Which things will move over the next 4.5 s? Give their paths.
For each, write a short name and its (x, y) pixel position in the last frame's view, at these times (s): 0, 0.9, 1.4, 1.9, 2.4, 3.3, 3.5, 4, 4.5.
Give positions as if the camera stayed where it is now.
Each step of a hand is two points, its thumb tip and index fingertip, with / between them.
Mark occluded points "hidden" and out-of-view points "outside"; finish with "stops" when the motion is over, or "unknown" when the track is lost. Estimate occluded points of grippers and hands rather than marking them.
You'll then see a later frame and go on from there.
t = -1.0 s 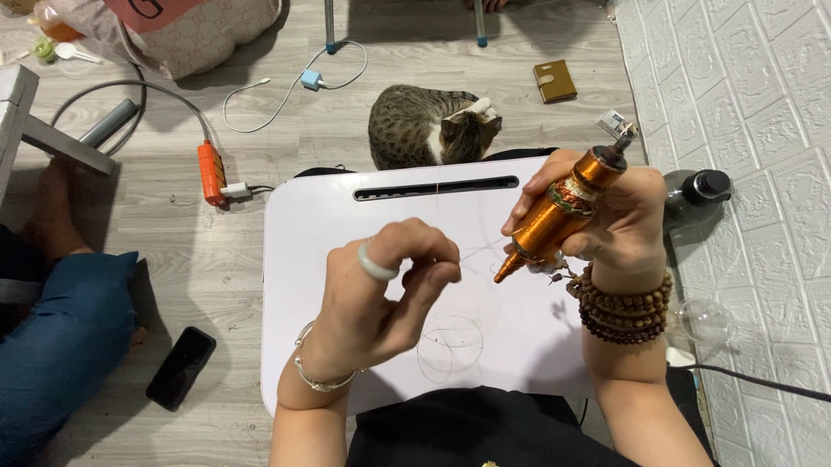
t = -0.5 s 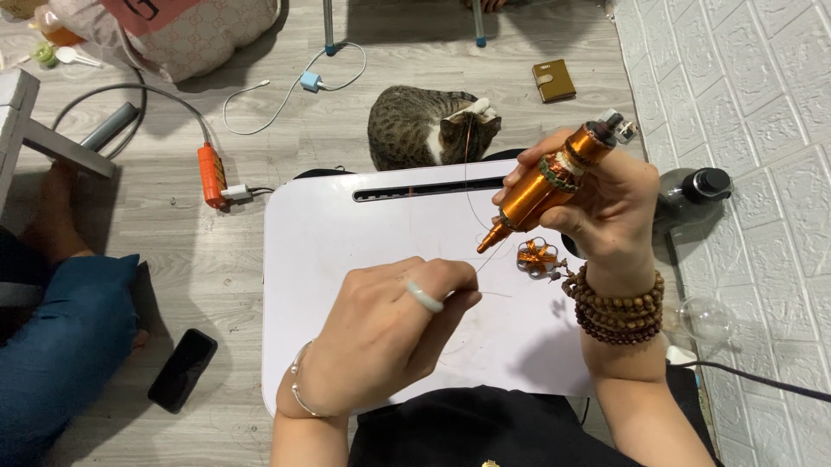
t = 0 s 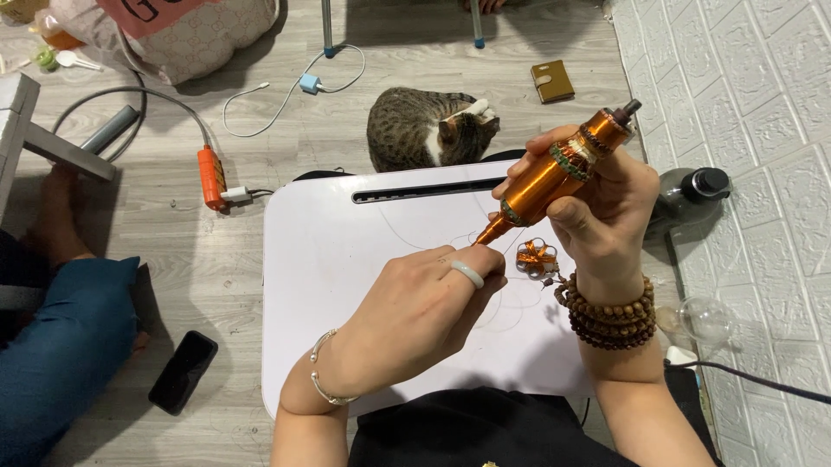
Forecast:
thin copper wire: (499, 266) (505, 258) (494, 242) (485, 239) (483, 238) (490, 229) stops
left hand: (492, 279)/(480, 283) (500, 265)/(490, 258) (487, 246)/(477, 244) (475, 241)/(469, 239) (478, 241)/(469, 241) (491, 241)/(483, 231) (490, 236)/(481, 229) (487, 231)/(479, 226) (479, 228)/(474, 228)
right hand: (559, 206)/(542, 148) (557, 213)/(556, 152) (541, 208)/(548, 149) (522, 216)/(538, 157) (518, 220)/(533, 158) (526, 206)/(526, 159) (524, 208)/(522, 158) (533, 190)/(532, 145) (536, 191)/(531, 145)

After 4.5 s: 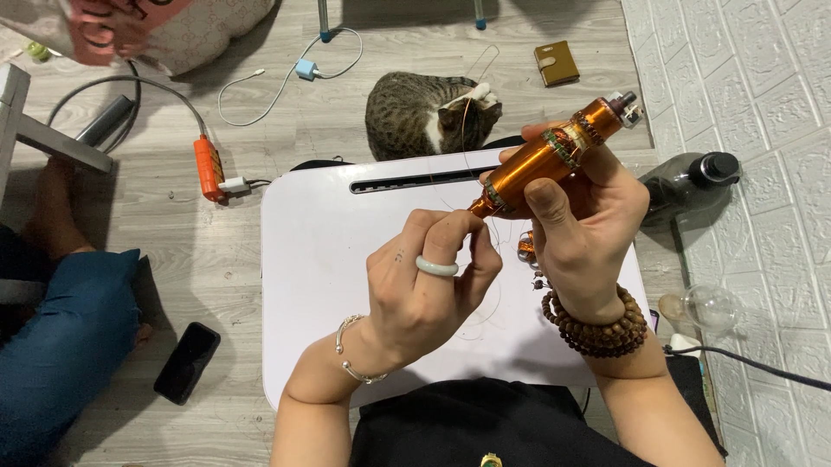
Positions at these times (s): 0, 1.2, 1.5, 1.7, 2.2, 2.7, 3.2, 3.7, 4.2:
copper-wound cylindrical rotor: (541, 163) (522, 166) (518, 169) (521, 172) (537, 188) (543, 186) (538, 187) stops
thin copper wire: (488, 224) (497, 244) (495, 244) (495, 243) (497, 247) (493, 234) (489, 240) stops
left hand: (476, 222)/(471, 222) (475, 223)/(472, 226) (474, 221)/(467, 214) (470, 219)/(462, 216) (473, 220)/(464, 217) (481, 217)/(474, 207) (464, 213)/(457, 217) (459, 214)/(455, 217) (457, 215)/(455, 216)
right hand: (535, 183)/(531, 134) (538, 180)/(506, 153) (535, 181)/(503, 155) (534, 188)/(508, 164) (529, 211)/(528, 164) (534, 212)/(547, 160) (527, 215)/(542, 160) (529, 221)/(540, 163) (530, 224)/(539, 164)

